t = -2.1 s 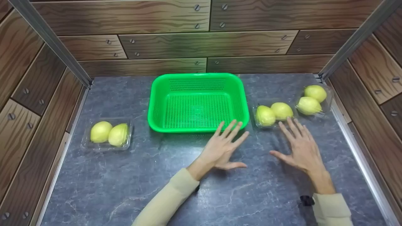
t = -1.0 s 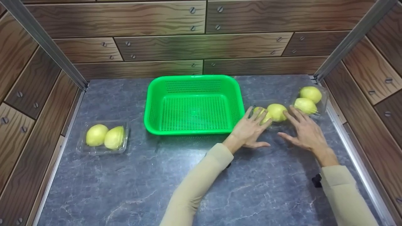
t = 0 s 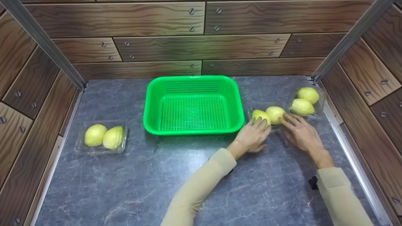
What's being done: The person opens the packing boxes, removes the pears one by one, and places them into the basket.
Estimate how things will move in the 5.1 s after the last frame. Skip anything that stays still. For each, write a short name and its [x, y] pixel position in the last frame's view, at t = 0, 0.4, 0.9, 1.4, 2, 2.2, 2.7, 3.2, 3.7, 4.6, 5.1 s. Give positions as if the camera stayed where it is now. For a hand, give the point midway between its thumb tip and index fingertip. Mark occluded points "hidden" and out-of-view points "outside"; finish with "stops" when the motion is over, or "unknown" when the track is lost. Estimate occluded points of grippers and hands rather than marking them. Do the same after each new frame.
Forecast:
clear plastic clamshell box: [268, 117] [269, 122] [268, 129] [265, 135] [263, 143] [262, 147] [257, 153] [249, 157] [237, 160] [217, 162] [210, 162]
round yellow pear: [275, 115] [277, 120] [276, 126] [273, 132] [271, 141] [270, 144] [265, 151] [258, 155] [245, 157] [226, 158] [219, 159]
yellow-green pear with stem: [261, 119] [261, 123] [260, 129] [257, 134] [254, 143] [253, 147] [248, 155] [240, 159] [228, 162] [208, 166] [200, 165]
left hand: [272, 138] [268, 140] [266, 142] [263, 147] [259, 157] [258, 161] [255, 168] [247, 173] [235, 176] [215, 180] [207, 180]
right hand: [285, 128] [286, 134] [284, 140] [281, 147] [279, 156] [277, 160] [273, 166] [265, 171] [253, 174] [234, 177] [227, 177]

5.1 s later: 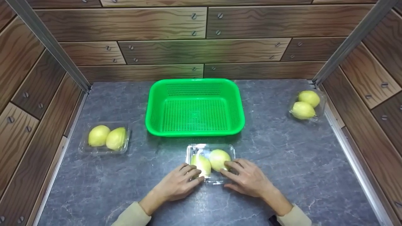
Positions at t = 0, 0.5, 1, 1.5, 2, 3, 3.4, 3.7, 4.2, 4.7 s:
round yellow pear: [220, 160] [215, 161] [215, 161] [216, 161] [216, 162] [215, 167] stops
yellow-green pear with stem: [201, 166] [196, 165] [196, 165] [196, 164] [196, 162] [198, 158] stops
left hand: [207, 181] [201, 180] [199, 181] [202, 179] [200, 178] [195, 169] [195, 166] [193, 165] [190, 166] [195, 171]
right hand: [227, 179] [224, 180] [231, 175] [228, 168] [228, 170] [230, 175] [229, 177] stops

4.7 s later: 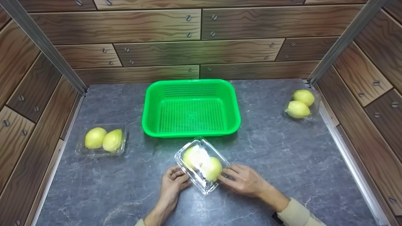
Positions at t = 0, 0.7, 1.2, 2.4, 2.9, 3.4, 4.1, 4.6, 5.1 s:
left hand: [192, 171] [192, 172] [196, 174] [199, 175] stops
right hand: [225, 179] [225, 179] [225, 179] [223, 184] stops

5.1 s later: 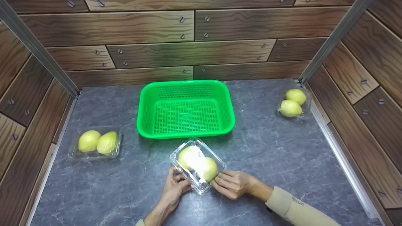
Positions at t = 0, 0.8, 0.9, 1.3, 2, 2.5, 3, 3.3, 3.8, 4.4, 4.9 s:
round yellow pear: [207, 169] [208, 170] [207, 170] [207, 172] [207, 173] [207, 173] [207, 173] [207, 173] [209, 175] [211, 175] [213, 175]
yellow-green pear with stem: [188, 158] [190, 157] [189, 159] [189, 160] [189, 161] [188, 161] [188, 161] [188, 164] [188, 168] [190, 173] [191, 177]
left hand: [195, 176] [194, 178] [194, 179] [195, 180] [183, 171] [178, 160] [180, 159] [181, 162] [182, 169] [183, 178] [185, 183]

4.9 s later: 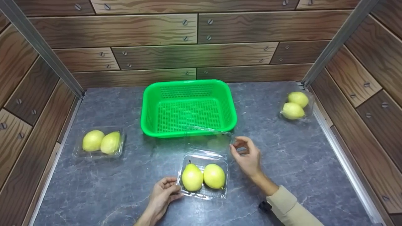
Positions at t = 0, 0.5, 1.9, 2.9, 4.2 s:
left hand: [186, 184] [186, 176] stops
right hand: [238, 145] [236, 141] [231, 136] [230, 143] [218, 183]

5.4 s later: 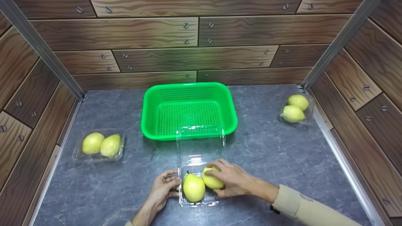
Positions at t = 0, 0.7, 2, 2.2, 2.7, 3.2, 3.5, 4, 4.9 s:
round yellow pear: [214, 178] [222, 155] [224, 106] [221, 106] [214, 109] stops
right hand: [216, 183] [224, 162] [225, 112] [221, 112] [216, 114] [216, 116] [216, 114] [219, 115] [221, 130]

